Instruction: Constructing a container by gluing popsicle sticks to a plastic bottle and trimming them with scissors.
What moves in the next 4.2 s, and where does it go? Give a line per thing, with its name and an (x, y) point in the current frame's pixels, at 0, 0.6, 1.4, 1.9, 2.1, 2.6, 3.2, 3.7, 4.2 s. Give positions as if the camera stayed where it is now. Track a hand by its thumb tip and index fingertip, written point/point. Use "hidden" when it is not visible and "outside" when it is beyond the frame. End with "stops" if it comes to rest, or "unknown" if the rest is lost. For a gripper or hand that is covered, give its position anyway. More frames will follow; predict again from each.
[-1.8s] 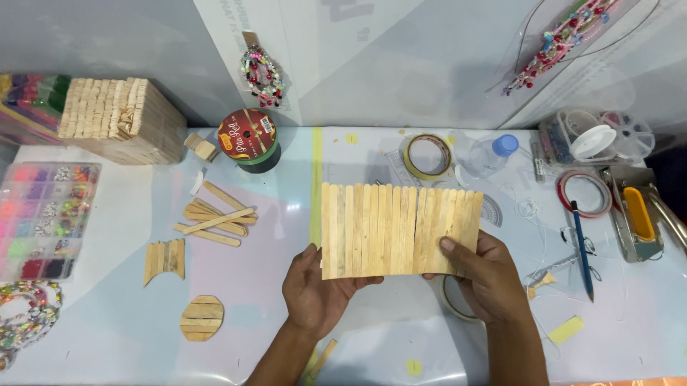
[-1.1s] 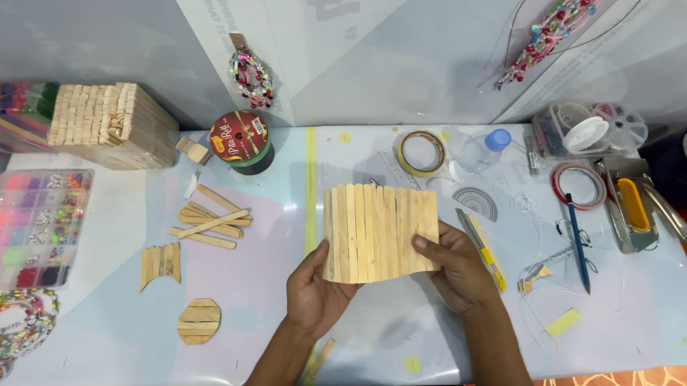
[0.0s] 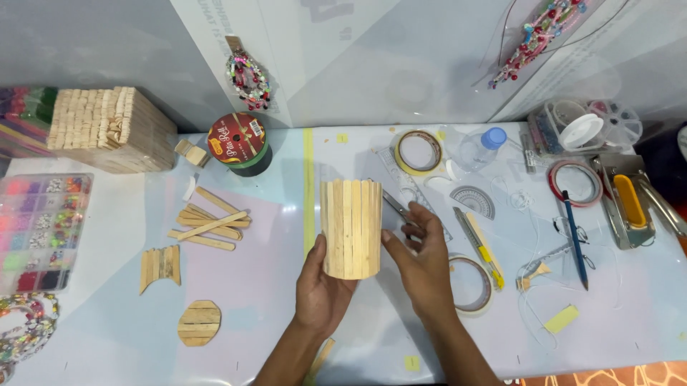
taped popsicle stick panel: (351, 228) (375, 223) (411, 222) (417, 225) (421, 227) (423, 227) (429, 223) (437, 229) (442, 247)
clear cut plastic bottle bottom: hidden hidden (394, 247) hidden hidden hidden hidden hidden (447, 253)
left hand: (320, 236)/(351, 212) (357, 252)/(359, 218) (365, 256)/(358, 227) (402, 271)/(388, 253) (404, 267)/(392, 254) (406, 267)/(400, 259) (407, 268)/(400, 257) (404, 271)/(401, 260) (399, 283)/(398, 274)
right hand: (385, 233)/(411, 204) (368, 265)/(369, 226) (418, 252)/(400, 212) (414, 256)/(395, 220) (413, 259)/(400, 226) (414, 255)/(407, 222) (418, 252)/(418, 219) (417, 260)/(425, 228) (403, 276)/(416, 251)

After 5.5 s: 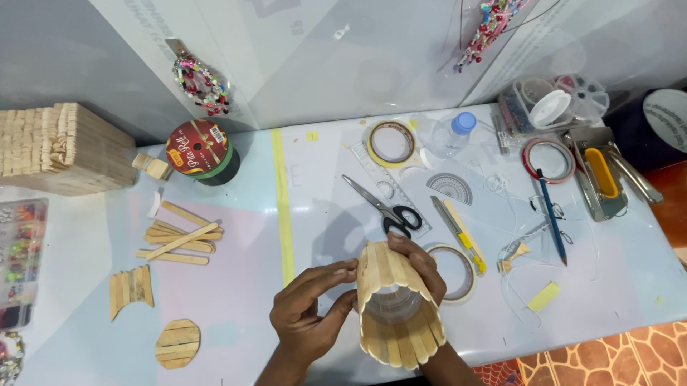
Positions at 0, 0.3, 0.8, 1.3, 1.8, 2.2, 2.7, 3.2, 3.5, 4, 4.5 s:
taped popsicle stick panel: (397, 303) (397, 306) (393, 309) (402, 293) (409, 287) (404, 288) (412, 280) (426, 255) (428, 246) (424, 231) (419, 230)
clear cut plastic bottle bottom: (394, 302) (394, 306) (391, 309) (396, 289) (404, 284) (398, 284) (407, 276) hidden hidden hidden hidden
left hand: (359, 291)/(346, 272) (360, 291)/(346, 273) (358, 290)/(347, 276) (356, 293)/(354, 260) (365, 288)/(361, 259) (366, 291)/(355, 258) (359, 284)/(360, 255) (377, 281)/(369, 258) (378, 282)/(374, 255) (386, 271)/(382, 250) (382, 271)/(381, 252)
right hand: (394, 287)/(414, 259) (398, 288)/(415, 262) (387, 291)/(411, 267) (356, 300)/(408, 249) (361, 298)/(400, 239) (357, 302)/(394, 240) (364, 295)/(369, 252) (384, 278)/(402, 235) (388, 276)/(406, 231) (400, 261)/(399, 220) (398, 257)/(392, 219)

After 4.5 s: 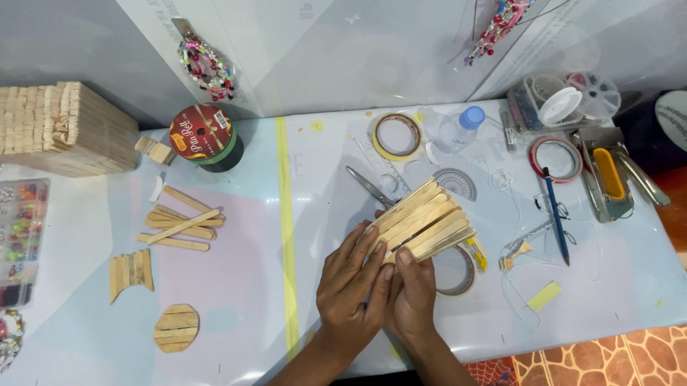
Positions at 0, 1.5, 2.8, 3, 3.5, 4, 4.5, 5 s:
taped popsicle stick panel: (423, 224) (390, 219) (362, 242) (360, 242) (360, 234) (349, 223) (353, 240) (354, 239)
clear cut plastic bottle bottom: hidden hidden hidden hidden hidden (349, 223) (351, 245) (351, 243)
left hand: (384, 265)/(384, 245) (359, 262)/(360, 245) (358, 258)/(342, 205) (357, 258)/(338, 204) (357, 250)/(337, 201) (354, 257)/(335, 192) (348, 282)/(340, 212) (351, 282)/(341, 215)
right hand: (400, 251)/(395, 213) (377, 245)/(374, 211) (377, 254)/(372, 210) (376, 253)/(370, 211) (375, 246)/(374, 209) (351, 251)/(358, 200) (352, 271)/(352, 227) (351, 277)/(351, 238)

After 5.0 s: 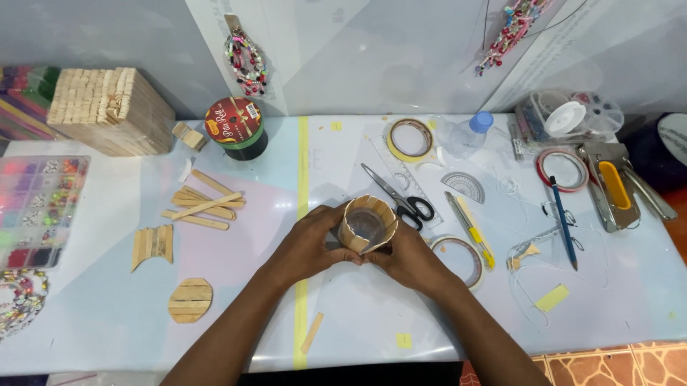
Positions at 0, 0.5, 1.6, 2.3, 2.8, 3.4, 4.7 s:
clear cut plastic bottle bottom: (365, 227) (364, 226) (348, 211) (338, 216) (333, 220) stops

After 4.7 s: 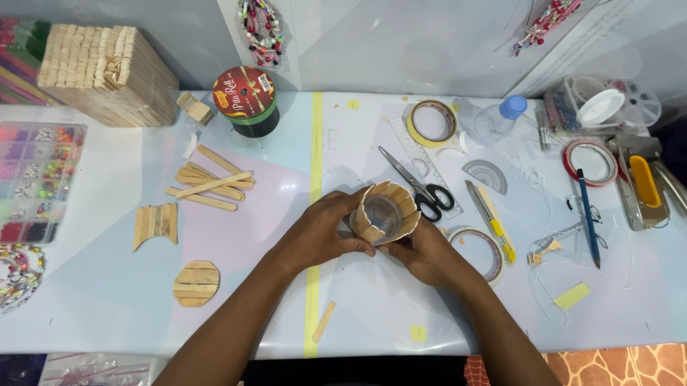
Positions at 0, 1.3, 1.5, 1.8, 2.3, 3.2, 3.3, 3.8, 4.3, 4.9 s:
taped popsicle stick panel: (384, 213) (385, 212) (385, 212) (388, 205) (395, 159) (374, 214) (375, 212) (383, 207) (381, 199) (362, 182)
left hand: (371, 255)/(369, 187) (373, 252)/(370, 185) (373, 253)/(370, 185) (372, 268)/(366, 172) (341, 179)/(343, 171) (344, 208)/(348, 163) (353, 207)/(343, 146) (363, 206)/(342, 167) (379, 236)/(370, 178) (379, 234)/(376, 195)
right hand: (386, 247)/(379, 221) (382, 244)/(377, 226) (381, 247)/(377, 220) (387, 249)/(405, 183) (434, 182)/(439, 188) (417, 222)/(408, 196) (414, 220)/(406, 191) (411, 214)/(398, 186) (392, 218)/(390, 193) (375, 226)/(388, 194)

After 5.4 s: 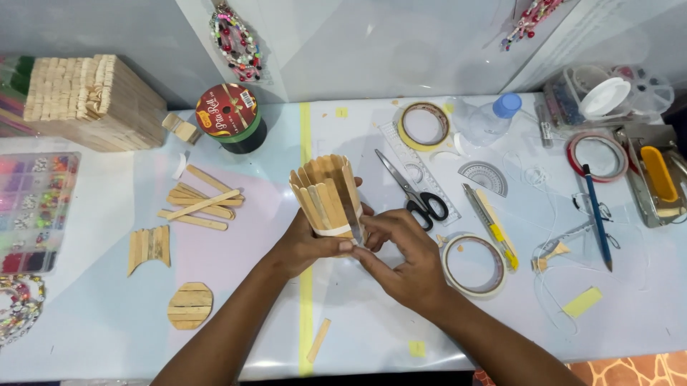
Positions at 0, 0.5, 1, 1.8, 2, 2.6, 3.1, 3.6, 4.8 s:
taped popsicle stick panel: (327, 198) (326, 206) (335, 216) (357, 170) (362, 170) (365, 173) (367, 172) (371, 169) (350, 197)
clear cut plastic bottle bottom: (343, 241) (342, 249) (326, 223) (353, 235) stops
left hand: (353, 250)/(358, 182) (341, 256)/(365, 190) (349, 258)/(351, 195) (301, 186)/(301, 177) (305, 187)/(303, 182) (301, 183)/(302, 190) (302, 180)/(305, 189) (306, 189)/(307, 187) (346, 194)/(344, 178)
right hand: (357, 250)/(362, 219) (346, 262)/(358, 231) (366, 246)/(369, 215) (418, 193)/(413, 197) (428, 186)/(421, 192) (428, 183)/(423, 187) (433, 180)/(429, 186) (436, 177)/(437, 186) (356, 184)/(358, 180)

